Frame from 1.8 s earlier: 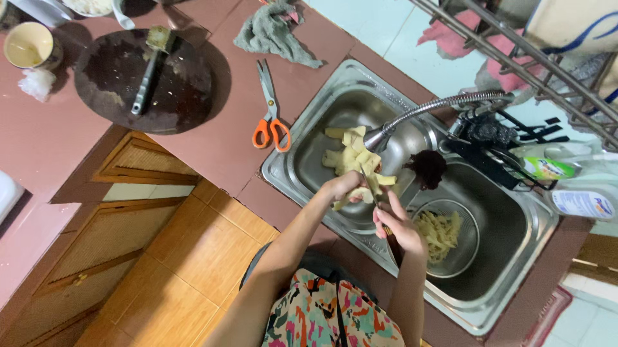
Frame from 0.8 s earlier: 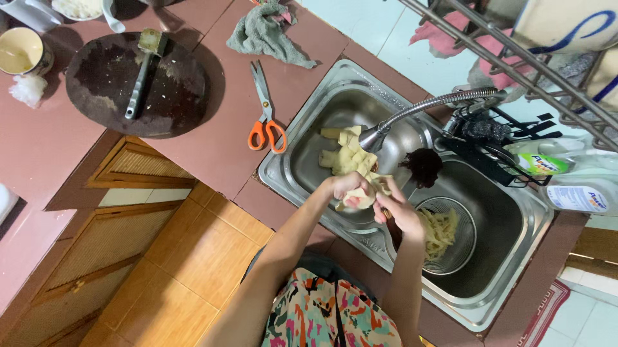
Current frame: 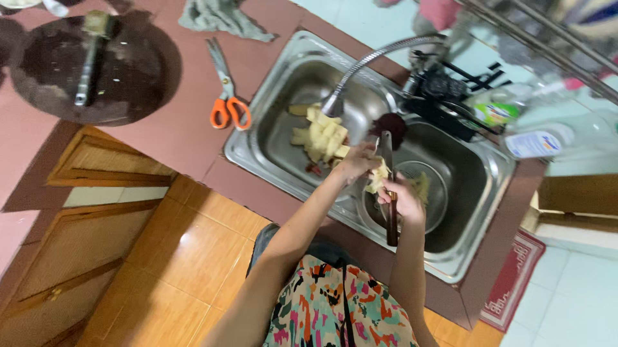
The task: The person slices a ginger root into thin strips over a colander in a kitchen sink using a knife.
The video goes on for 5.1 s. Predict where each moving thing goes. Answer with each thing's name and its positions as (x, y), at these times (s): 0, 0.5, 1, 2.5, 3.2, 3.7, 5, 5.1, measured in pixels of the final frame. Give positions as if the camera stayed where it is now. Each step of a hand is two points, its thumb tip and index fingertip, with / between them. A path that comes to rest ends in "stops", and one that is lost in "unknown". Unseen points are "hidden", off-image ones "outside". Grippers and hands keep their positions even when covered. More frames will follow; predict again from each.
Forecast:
wooden-handled knife: (390, 187) (441, 197) (448, 229) (432, 214) (430, 241) (424, 230) (424, 245) (424, 243)
pale yellow ginger piece: (378, 176) (421, 193) (414, 197) (423, 207) (419, 195) (411, 188) (421, 195) (421, 196)
left hand: (379, 163)/(377, 149) (416, 202)/(411, 190) (419, 195)/(417, 191) (418, 218)/(421, 204) (415, 203)/(418, 190) (409, 206)/(411, 199) stops
right hand: (383, 180)/(383, 176) (430, 204)/(430, 195) (447, 216)/(445, 198) (431, 200)/(431, 196) (427, 235)/(438, 207) (423, 215)/(421, 211) (423, 238)/(430, 213) (423, 233)/(422, 214)

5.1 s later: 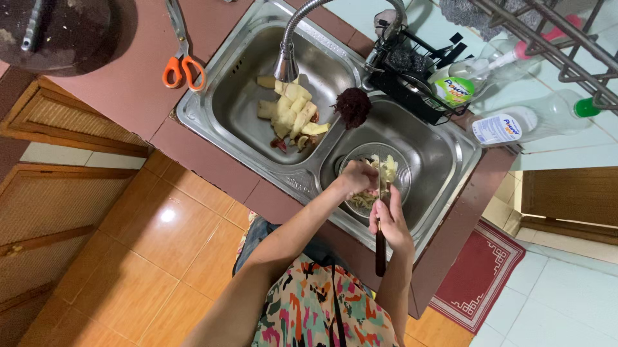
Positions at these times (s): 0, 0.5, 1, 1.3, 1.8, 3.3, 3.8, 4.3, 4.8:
wooden-handled knife: (380, 212) (409, 197) (427, 192) (402, 197) (405, 207) (421, 163) (405, 173) (388, 207) (385, 193)
long pale yellow ginger slab: (315, 128) (315, 128) (315, 128) (315, 128) (315, 135) (392, 157) (384, 162) (391, 163) (399, 171)
left hand: (374, 183)/(379, 176) (363, 185)/(374, 179) (372, 191)/(372, 188) (397, 178)/(395, 177) (349, 134)/(345, 128) (384, 157)/(364, 127) (388, 173)/(390, 157) (388, 170)/(386, 159) (379, 179)/(382, 172)
right hand: (379, 201)/(381, 184) (408, 182)/(404, 187) (426, 169)/(419, 180) (391, 184)/(388, 198) (398, 188)/(394, 206) (410, 157)/(408, 160) (394, 168)/(394, 168) (385, 204)/(399, 174) (387, 186)/(395, 175)

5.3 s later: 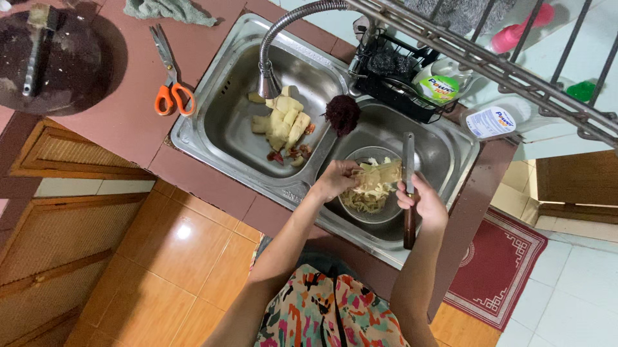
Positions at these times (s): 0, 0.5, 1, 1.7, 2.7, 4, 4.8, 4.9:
wooden-handled knife: (408, 189) (400, 193) (406, 177) (389, 223) (393, 200) (408, 197) (390, 228) (390, 230)
long pale yellow ginger slab: (379, 174) (377, 174) (381, 183) (375, 169) (370, 196) (375, 189) (376, 181) (375, 182)
left hand: (359, 184)/(364, 173) (364, 182)/(367, 164) (378, 195)/(378, 192) (372, 189)/(379, 180) (366, 206)/(373, 198) (368, 205)/(371, 206) (372, 191)/(374, 186) (375, 188)/(377, 184)
right hand: (414, 178)/(403, 173) (397, 180)/(390, 177) (390, 178)/(391, 159) (383, 221)/(391, 188) (387, 181)/(384, 189) (403, 186)/(401, 193) (383, 217)/(388, 185) (384, 216)/(385, 186)

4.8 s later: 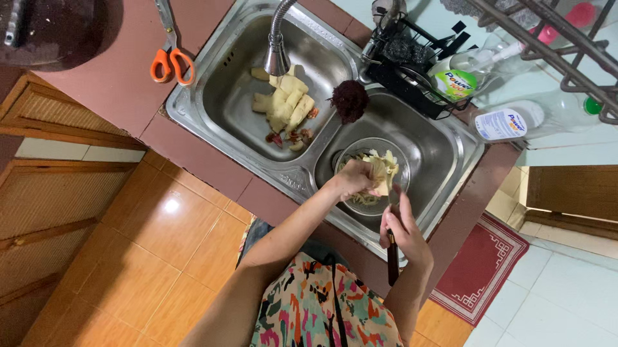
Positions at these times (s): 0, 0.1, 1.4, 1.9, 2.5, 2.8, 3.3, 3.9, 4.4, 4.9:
wooden-handled knife: (392, 227) (393, 229) (390, 206) (400, 197) (431, 188) (439, 194) (428, 196) (428, 176) (428, 200) (396, 216)
long pale yellow ginger slab: (380, 177) (380, 178) (372, 191) (389, 185) (412, 181) (414, 177) (390, 187) (400, 175) (385, 175) (391, 173)
left hand: (375, 187)/(378, 182) (379, 184)/(381, 180) (357, 210)/(357, 209) (374, 205)/(372, 201) (369, 181)/(388, 158) (391, 190)/(397, 171) (399, 191)/(402, 198) (395, 190)/(397, 165) (381, 179)/(386, 167) (390, 181)/(384, 165)
right hand: (387, 215)/(395, 184) (388, 215)/(392, 184) (384, 188)/(382, 198) (390, 175)/(392, 183) (421, 183)/(424, 184) (431, 176)/(426, 182) (431, 178)/(417, 173) (407, 183)/(408, 168) (424, 187)/(429, 169) (394, 206)/(406, 182)

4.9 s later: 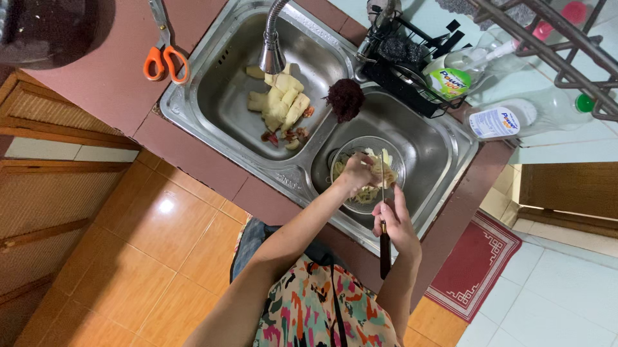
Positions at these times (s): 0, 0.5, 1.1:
wooden-handled knife: (384, 214) (383, 212) (404, 193)
long pale yellow ginger slab: (380, 172) (379, 172) (381, 184)
left hand: (379, 179)/(373, 163) (379, 181)/(375, 164) (371, 199)/(373, 183)
right hand: (382, 204)/(394, 181) (385, 201)/(393, 183) (408, 174)/(398, 180)

